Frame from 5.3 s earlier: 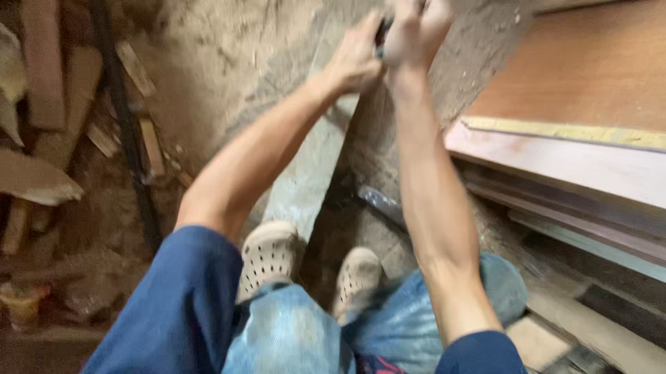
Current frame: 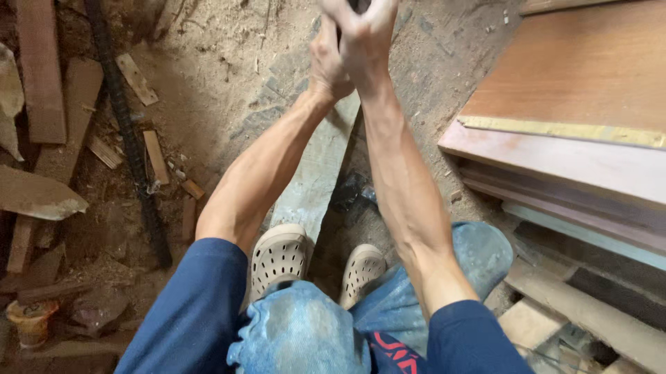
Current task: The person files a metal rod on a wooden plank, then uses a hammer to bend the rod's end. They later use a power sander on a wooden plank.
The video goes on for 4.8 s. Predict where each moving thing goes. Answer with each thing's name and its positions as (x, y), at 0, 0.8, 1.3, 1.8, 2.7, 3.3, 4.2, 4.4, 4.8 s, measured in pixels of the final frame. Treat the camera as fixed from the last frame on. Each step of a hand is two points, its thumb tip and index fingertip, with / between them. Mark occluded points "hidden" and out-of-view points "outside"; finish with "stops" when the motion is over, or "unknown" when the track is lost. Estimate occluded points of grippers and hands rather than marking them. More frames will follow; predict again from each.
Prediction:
long black pincers: (350, 15) outside (358, 34) (357, 1) (170, 115) (223, 111) stops
ribbed steel crowbar: (123, 119) (123, 119) (123, 119) (123, 119) (123, 119) (123, 119) (154, 152) (169, 140) (195, 157)
left hand: (370, 43)/(351, 15) (376, 33)/(355, 4) (373, 36)/(362, 15) (371, 23)/outside (185, 122)/(166, 80) (241, 129)/(202, 87) (166, 177)/(151, 168) (185, 160)/(167, 146) (197, 144)/(178, 133)

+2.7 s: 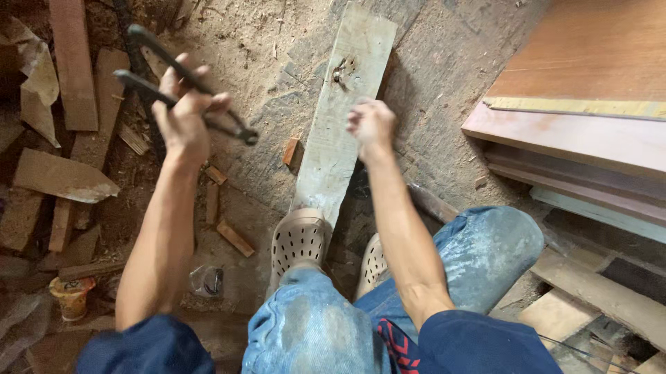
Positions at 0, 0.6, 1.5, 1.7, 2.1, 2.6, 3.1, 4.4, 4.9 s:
long black pincers: (187, 91) (241, 98) stops
ribbed steel crowbar: (149, 109) (149, 109) (175, 133) (188, 119) (209, 125) outside outside outside hidden
left hand: (202, 98)/(183, 57) (256, 106)/(217, 65) (186, 158)/(173, 149) (203, 141)/(186, 127) (212, 115)/(194, 105) outside outside outside outside
right hand: (358, 113)/(357, 103) (333, 119)/(337, 111) (270, 165)/(269, 158) (257, 152)/(255, 145) (291, 190)/(274, 190) (381, 300)/(384, 323) outside outside unknown

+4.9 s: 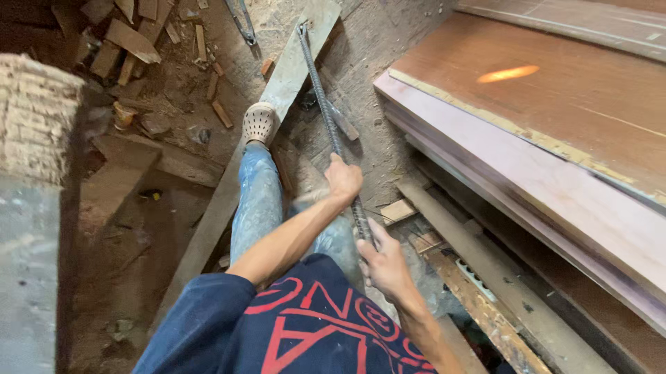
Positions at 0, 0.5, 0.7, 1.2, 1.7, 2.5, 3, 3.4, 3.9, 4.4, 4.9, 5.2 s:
ribbed steel crowbar: (337, 151) (364, 184) (352, 179) (327, 177) (320, 180) (289, 166) (292, 157) (299, 182) (363, 196) (332, 187) (306, 179) (280, 210)
left hand: (351, 164)/(335, 155) (378, 185)/(378, 187) (364, 189)/(365, 193) (331, 202)/(327, 200) (325, 204)/(317, 205) (291, 219)/(280, 219) (293, 217)/(284, 215) (306, 224)/(303, 222) (372, 204)/(378, 187) unknown
right hand: (360, 244)/(364, 220) (390, 252)/(391, 227) (370, 255)/(375, 230) (335, 261)/(341, 240) (317, 261)/(323, 241) (268, 264)/(277, 252) (276, 247)/(282, 236) (292, 272)/(302, 254) (380, 232)/(378, 225) (446, 121)/(408, 99) (287, 155)/(291, 163) (261, 213)/(266, 215)

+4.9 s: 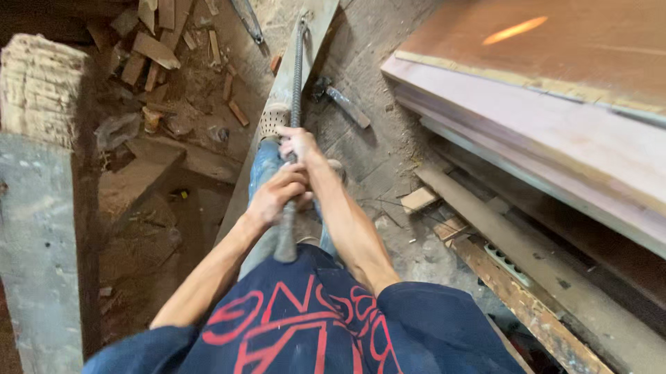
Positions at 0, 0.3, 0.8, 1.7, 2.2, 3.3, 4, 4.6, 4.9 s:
ribbed steel crowbar: (293, 140) (271, 174) (261, 142) (322, 191) (326, 190) (308, 141) (276, 110) (266, 115) (266, 138)
hatchet-style hammer: (343, 104) (343, 104) (343, 104) (343, 104) (343, 104) (343, 104) (342, 95) (334, 99) (328, 127)
left hand: (310, 194)/(304, 189) (222, 250)/(225, 227) (276, 124)/(272, 132) (308, 218)/(296, 225) (322, 198)/(307, 195) (312, 141)/(302, 166) (273, 103)/(274, 125) (263, 115)/(266, 135) (265, 134)/(266, 159)
right hand: (278, 123)/(284, 130) (252, 177)/(257, 179) (247, 222)/(252, 218) outside/(444, 20) (500, 36)/(454, 6) (384, 93)/(366, 87) (342, 106)/(347, 94) (335, 109)/(344, 101) (324, 129)/(324, 135)

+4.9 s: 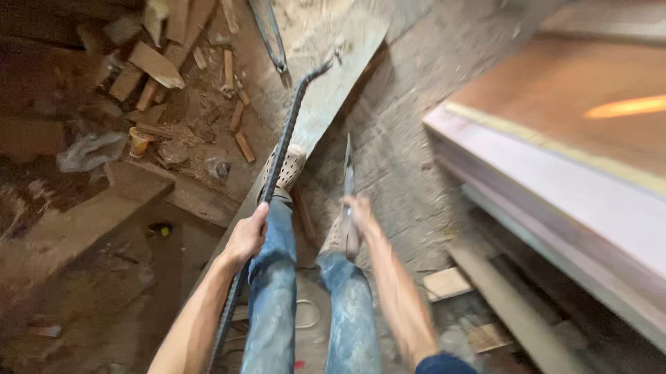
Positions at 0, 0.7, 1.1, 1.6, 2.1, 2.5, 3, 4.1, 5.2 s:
ribbed steel crowbar: (262, 208) outside outside outside outside outside outside outside outside
hatchet-style hammer: (350, 192) outside outside outside outside outside outside outside outside
left hand: (262, 203)/(258, 236) outside outside outside outside outside outside outside outside
right hand: (344, 194)/(343, 201) outside outside outside outside outside outside outside outside

